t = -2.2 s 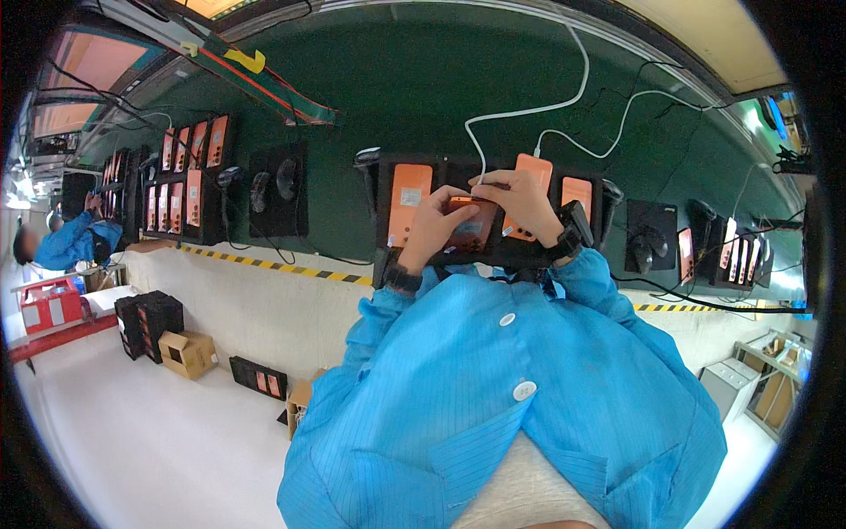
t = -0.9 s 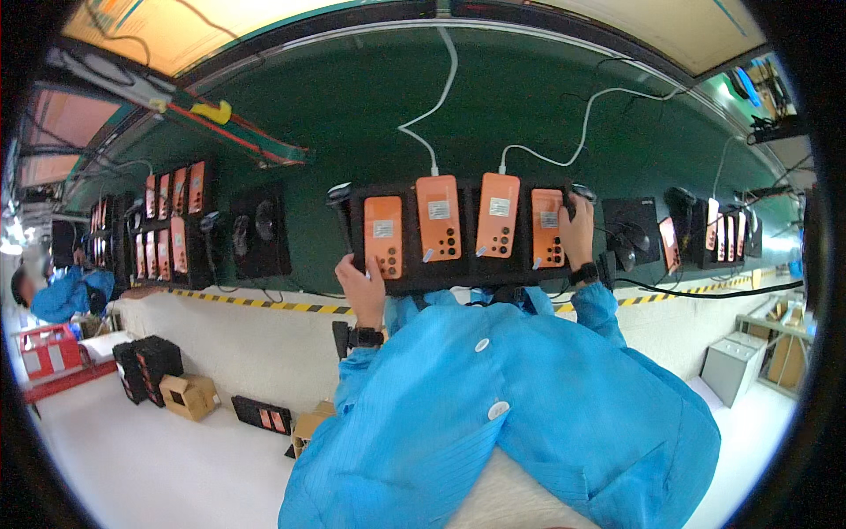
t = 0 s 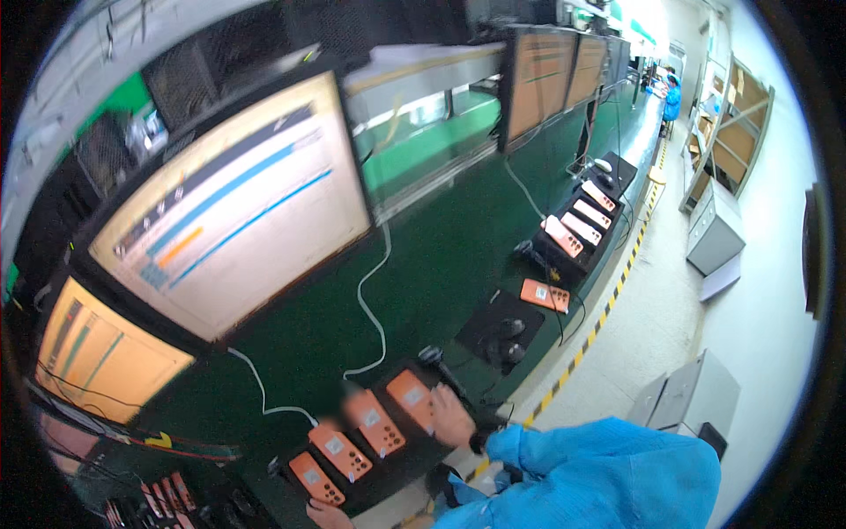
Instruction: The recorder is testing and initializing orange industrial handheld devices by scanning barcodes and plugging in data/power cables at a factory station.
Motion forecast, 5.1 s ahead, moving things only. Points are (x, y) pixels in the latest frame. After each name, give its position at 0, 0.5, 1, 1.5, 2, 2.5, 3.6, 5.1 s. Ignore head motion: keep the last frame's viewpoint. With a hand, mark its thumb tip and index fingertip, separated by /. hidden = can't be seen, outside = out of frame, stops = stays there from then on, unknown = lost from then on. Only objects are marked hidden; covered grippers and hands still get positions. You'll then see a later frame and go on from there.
white cable: hidden (574, 142) (574, 142) (574, 142) (574, 142) (574, 142) (574, 142) (575, 160)
left hand: (312, 498)/(306, 504) (512, 449)/(507, 455) (549, 401)/(541, 406) (585, 347)/(574, 351) (603, 304)/(599, 310) (597, 336)/(594, 341) (557, 279)/(544, 297) (580, 224)/(557, 211)
right hand: (434, 415)/(431, 396) (572, 425)/(564, 419) (592, 397)/(584, 394) (652, 381)/(648, 384) (659, 349)/(658, 354) (629, 247)/(630, 250) (606, 224)/(606, 223) (574, 190)/(574, 193)

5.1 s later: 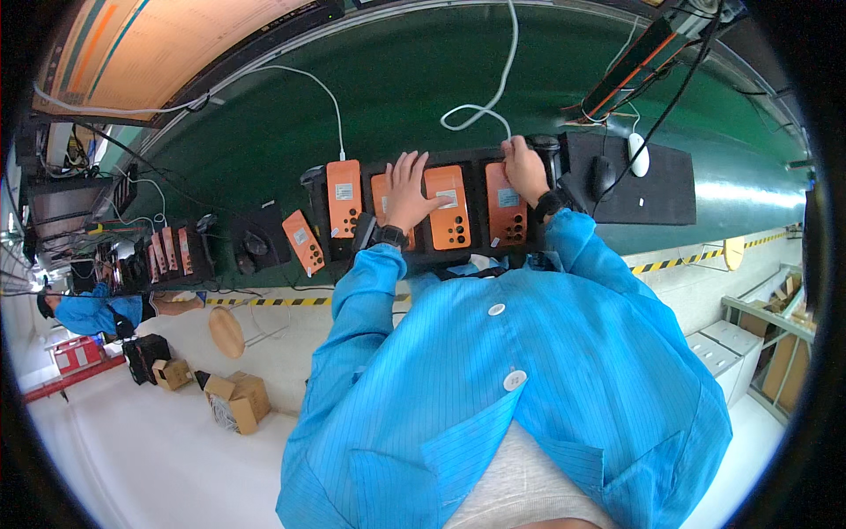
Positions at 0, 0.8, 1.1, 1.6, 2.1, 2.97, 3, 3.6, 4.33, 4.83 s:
orange handheld device: (447, 208) (447, 208) (447, 208) (447, 208) (447, 208) (447, 208) (447, 208) (447, 208) (457, 217) (452, 224)
white cable: (492, 103) (582, 39) (621, 127) (563, 130) (571, 83) (541, 71) (543, 70) (611, 57) (474, 119) (468, 148)
black barcode scanner: (547, 156) (542, 158) (526, 180) (479, 217) (472, 217) (463, 212) (463, 211) (552, 154) (545, 162) (545, 162)
left hand: (450, 199)/(425, 154) (445, 196)/(422, 153) (452, 195)/(428, 153) (461, 192)/(436, 150) (459, 195)/(437, 156) (448, 198)/(427, 162) (448, 198)/(427, 162) (456, 193)/(447, 171) (462, 199)/(454, 182) (461, 209)/(439, 177)
right hand: (504, 144)/(510, 147) (535, 165)/(551, 159) (522, 199)/(532, 181) (474, 240)/(490, 228) (469, 240)/(488, 231) (460, 238)/(479, 221) (459, 237)/(479, 220) (549, 171)/(564, 166) (479, 187)/(474, 178) (450, 198)/(447, 191)

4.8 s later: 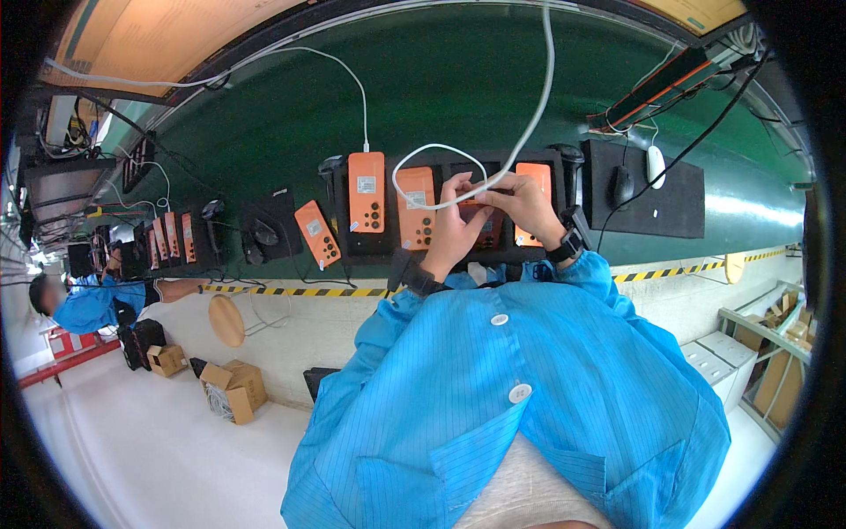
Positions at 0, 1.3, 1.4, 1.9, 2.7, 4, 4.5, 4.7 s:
orange handheld device: (480, 225) (465, 193) stops
orange handheld device: (416, 208) (416, 208) (416, 208) (416, 208) (416, 208) (401, 214) (400, 234) (400, 242)
white cable: (516, 152) (490, 94) stops
white cable: (336, 60) (326, 75) (313, 85) (315, 100) (292, 101) (341, 80) (371, 119) (379, 126)
black barcode scanner: (330, 179) (330, 179) (333, 177) (306, 207) (401, 228) (333, 180) stops
left hand: (490, 210)/(471, 176) (341, 210)/(335, 208) (350, 191)/(346, 191) (335, 219)/(332, 216) (419, 234)/(416, 243) (418, 185)/(411, 171) (418, 222)/(413, 214) (418, 228)/(413, 219)
right hand: (481, 199)/(478, 191) (372, 164)/(384, 161) (366, 159)/(377, 160) (415, 168)/(426, 153) (425, 197)/(431, 162) (450, 206)/(456, 206) (419, 199)/(415, 191) (412, 214)/(411, 205)

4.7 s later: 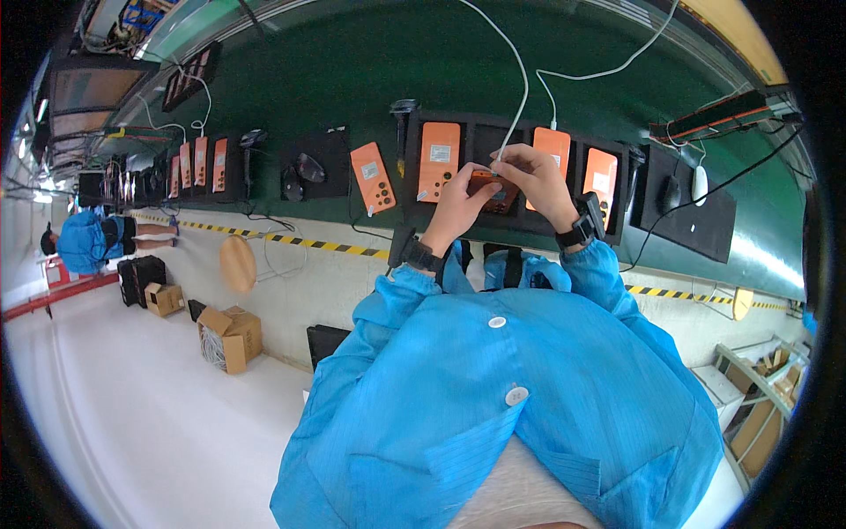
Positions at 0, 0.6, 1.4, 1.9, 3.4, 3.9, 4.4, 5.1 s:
orange handheld device: (492, 190) (490, 188) (482, 146) stops
white cable: (153, 126) (153, 126) (153, 126) (153, 126) (153, 126) (153, 126) (203, 103) (207, 117)
white cable: (209, 95) (209, 95) (209, 95) (235, 99) (248, 75) stops
white cable: (521, 66) (459, 5) (346, 75) hidden hidden hidden hidden hidden
left hand: (498, 185)/(490, 176) (477, 189)/(469, 177) (278, 269)/(284, 267) (249, 296)/(256, 296) unknown
right hand: (499, 168)/(496, 161) (512, 163)/(513, 160) (254, 260)/(258, 253) (225, 128)/(240, 120) (70, 203)/(59, 171) unknown

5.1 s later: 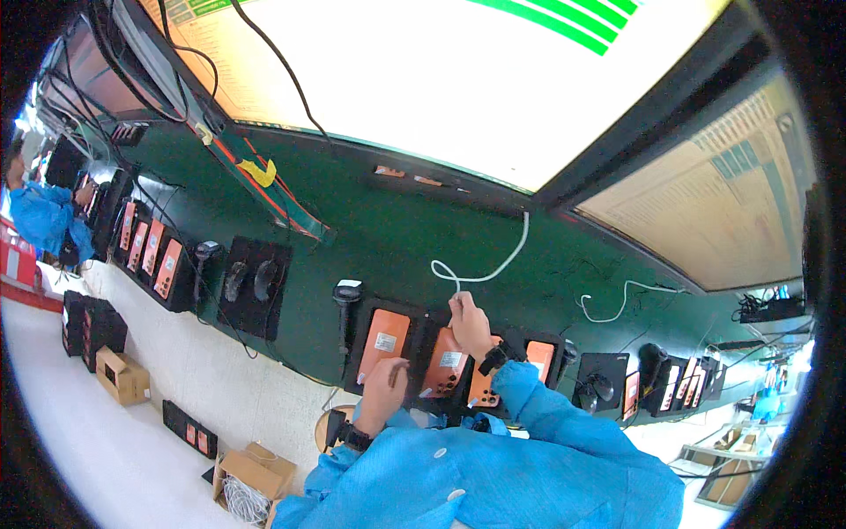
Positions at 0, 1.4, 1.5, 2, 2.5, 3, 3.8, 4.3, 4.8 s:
orange handheld device: (389, 171) (394, 264) (390, 306) (385, 353) stops
orange handheld device: hidden (562, 333) (560, 366) (528, 383) (528, 383) (528, 383) (528, 383) (528, 383) (543, 389)
black tray of orange devices: (443, 185) (476, 302) (477, 341) (463, 370) stops
white cable: (486, 278) (490, 241) stops
white cable: (624, 298) (624, 298) (624, 298) (624, 298) (624, 298) (624, 298) (624, 298) (617, 290) (643, 328)
black barcode scanner: (567, 356) hidden hidden (560, 356) (594, 394) (589, 409) (588, 379) (588, 367) (588, 367)
left hand: (402, 371)/(403, 365) (331, 270)/(353, 266) (342, 310)/(346, 296) (443, 388)/(448, 382) (528, 372)/(533, 328) (529, 373)/(533, 328) (523, 380)/(530, 353) (534, 366)/(533, 348) (559, 367)/(555, 357)
right hand: (451, 304)/(455, 302) (564, 381)/(569, 376) (569, 408)/(569, 386) (549, 367)/(548, 364) (564, 404)/(566, 395) (546, 414)/(542, 413) (551, 377)/(555, 372) (582, 309)/(580, 308) (612, 360)/(602, 358)

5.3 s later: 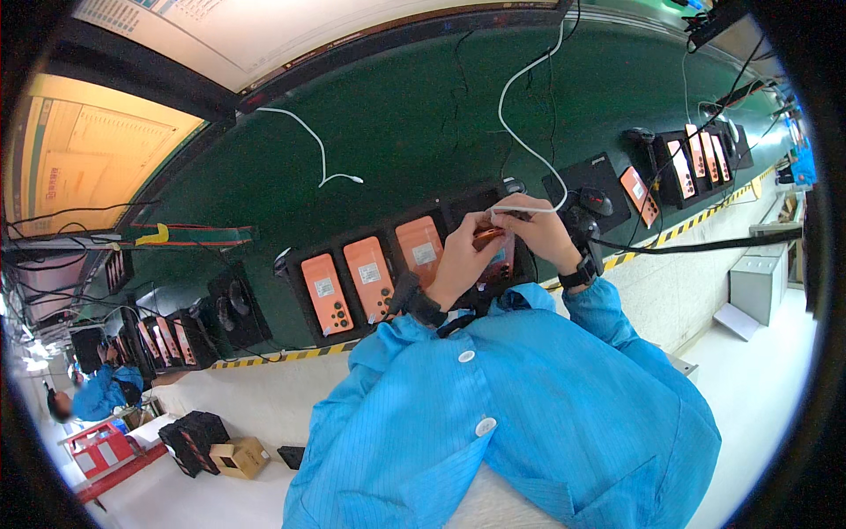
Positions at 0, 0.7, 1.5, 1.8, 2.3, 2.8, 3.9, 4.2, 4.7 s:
orange handheld device: (326, 294) (326, 294) (326, 294) (326, 294) (326, 294) (326, 294) (326, 294) (330, 303) (322, 312)
orange handheld device: (494, 254) (495, 255) (487, 227) stops
white cable: (321, 148) (321, 148) (321, 148) (321, 148) (324, 161) (312, 184) (322, 198) (317, 185) (266, 207)
white cable: (520, 140) (517, 149) (523, 119) stops
black barcode scanner: (284, 266) (284, 266) (284, 266) (300, 269) (287, 310) (308, 314) (295, 273) (256, 280) (256, 280)
left hand: (504, 237)/(494, 219) (502, 242)/(486, 214) (293, 296)/(293, 294) (314, 276)/(306, 274) (306, 318)/(304, 314) (329, 328)/(330, 320) (313, 279)/(298, 275) (321, 279)/(306, 267) (319, 302)/(312, 291)
right hand: (498, 221)/(494, 213) (498, 225)/(495, 218) (516, 271)/(509, 276) (413, 253)/(412, 254) (323, 236)/(329, 226) (335, 282)/(333, 254) (339, 293)/(344, 268) (335, 274)/(339, 260) (309, 287)/(312, 285)

